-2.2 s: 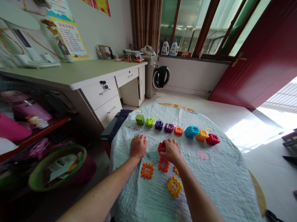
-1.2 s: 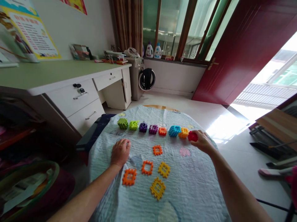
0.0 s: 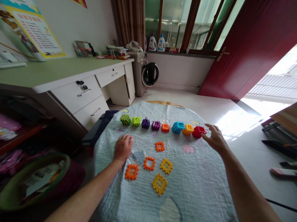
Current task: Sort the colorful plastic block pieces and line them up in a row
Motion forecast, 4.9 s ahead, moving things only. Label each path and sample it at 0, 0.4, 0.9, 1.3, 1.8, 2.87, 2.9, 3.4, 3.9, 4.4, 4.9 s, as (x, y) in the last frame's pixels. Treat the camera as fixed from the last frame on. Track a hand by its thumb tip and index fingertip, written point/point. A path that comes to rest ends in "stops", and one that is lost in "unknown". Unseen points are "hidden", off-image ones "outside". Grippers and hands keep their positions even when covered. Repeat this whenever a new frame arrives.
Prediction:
yellow square window piece: (160, 184) (160, 184) (156, 184) (168, 180) (180, 178) (165, 164) (166, 164) (166, 165) (172, 159) (190, 126) (189, 126)
yellow square frame piece: (166, 166) (166, 166) (166, 166) (166, 166) (166, 166) (166, 166) (166, 166) (166, 167) (172, 161) (190, 128) (190, 128)
right hand: (201, 135)/(203, 126) (181, 157)/(178, 152) (154, 196)/(156, 187) (171, 177)/(167, 175) (180, 183)/(179, 173) (164, 169)/(165, 163) (164, 169)/(165, 163) (168, 170)/(166, 164) (176, 164)/(172, 157) (194, 131)/(190, 124) (193, 130)/(188, 123)

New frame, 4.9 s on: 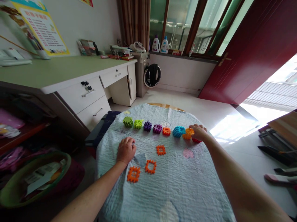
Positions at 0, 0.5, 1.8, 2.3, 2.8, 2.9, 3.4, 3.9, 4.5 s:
orange square window piece: (134, 175) (134, 175) (134, 175) (134, 175) (144, 170) (156, 157) (161, 149) stops
orange square frame piece: (150, 166) (150, 166) (160, 149) (159, 150) stops
right hand: (194, 136)/(188, 128) (173, 156)/(170, 151) (161, 152)/(158, 145) (153, 159)/(152, 147) (145, 173)/(144, 166) (156, 162)/(153, 153) (161, 155)/(160, 148) stops

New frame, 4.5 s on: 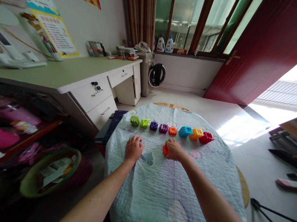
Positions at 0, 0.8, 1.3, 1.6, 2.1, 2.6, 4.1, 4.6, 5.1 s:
orange square window piece: (166, 149) (171, 129) stops
orange square frame piece: (166, 150) (171, 130) (171, 131) hidden hidden hidden hidden hidden hidden
orange square frame piece: (166, 152) (171, 131) (171, 132) hidden hidden hidden hidden hidden hidden
right hand: (167, 155)/(166, 149) (173, 133)/(172, 129) (173, 132)/(172, 128) (171, 139)/(169, 131) (177, 159)/(176, 153) (189, 137)/(190, 133) (187, 156)/(185, 151) stops

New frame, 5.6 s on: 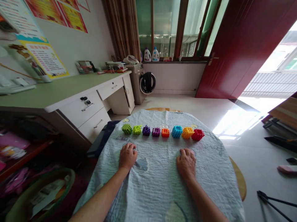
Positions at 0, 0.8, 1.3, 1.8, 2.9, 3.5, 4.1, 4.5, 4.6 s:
stack of olive green pieces: (127, 129) (127, 129) (126, 129) hidden (152, 150) (145, 160) stops
stack of lime green pieces: (137, 129) (137, 129) (137, 129) hidden (145, 142) (154, 156) stops
stack of dark purple pieces: (146, 131) (146, 131) (146, 131) (146, 131) (146, 131) (156, 132) (151, 146) (146, 139) (146, 139)
stack of magenta purple pieces: (156, 132) (156, 132) (156, 132) (156, 132) (156, 132) (159, 133) (159, 141) (160, 139) (160, 139)
stack of orange pieces: (165, 133) (165, 133) (165, 133) (165, 133) (165, 133) (165, 133) (165, 133) (170, 137) (169, 142)
left hand: (133, 151)/(136, 149) (133, 151)/(136, 149) (129, 132)/(121, 122) unknown

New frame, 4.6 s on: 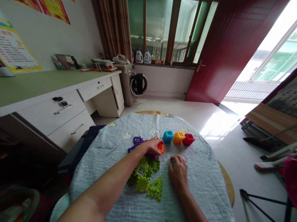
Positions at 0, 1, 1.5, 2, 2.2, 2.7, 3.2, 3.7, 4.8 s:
stack of lime green pieces: (142, 173) (141, 172) (138, 174) (136, 173) (135, 174) (131, 176) (132, 177) (130, 177) hidden
stack of orange pieces: (160, 148) (148, 156) (148, 156) (148, 156) (148, 156) hidden hidden hidden hidden
stack of blue pieces: (168, 136) (162, 135) (154, 134) (148, 134) (145, 136) (128, 144) stops
stack of yellow pieces: (179, 138) (170, 139) (156, 147) (156, 147) (156, 147) (157, 156) (151, 156) (145, 160) hidden
stack of red pieces: (188, 139) (177, 147) (150, 174) (142, 180) (142, 180) (142, 180) (154, 187) (150, 198) (162, 170)
left hand: (160, 156)/(163, 145) (146, 190)/(141, 161) (144, 187)/(140, 162) (146, 192)/(140, 161) (146, 189)/(138, 160) (145, 186)/(129, 159) (146, 188)/(135, 158) (141, 177)/(138, 160) (143, 151)/(141, 141)
right hand: (172, 164)/(170, 160) (178, 140)/(176, 140) (153, 155)/(149, 153) (153, 135)/(154, 132) (154, 141)/(150, 138) (148, 166)/(143, 164) (152, 154)/(156, 143) (148, 164)/(146, 153) (162, 182)/(168, 160)

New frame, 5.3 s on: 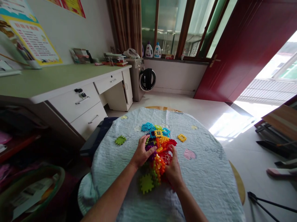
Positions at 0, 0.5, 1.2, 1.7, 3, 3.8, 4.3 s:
left hand: (155, 147)/(150, 136) (151, 127)/(150, 126) (163, 139)/(162, 134) (153, 185)/(159, 159) (148, 159)/(148, 143) (136, 148)/(134, 141) (162, 160)/(158, 144)

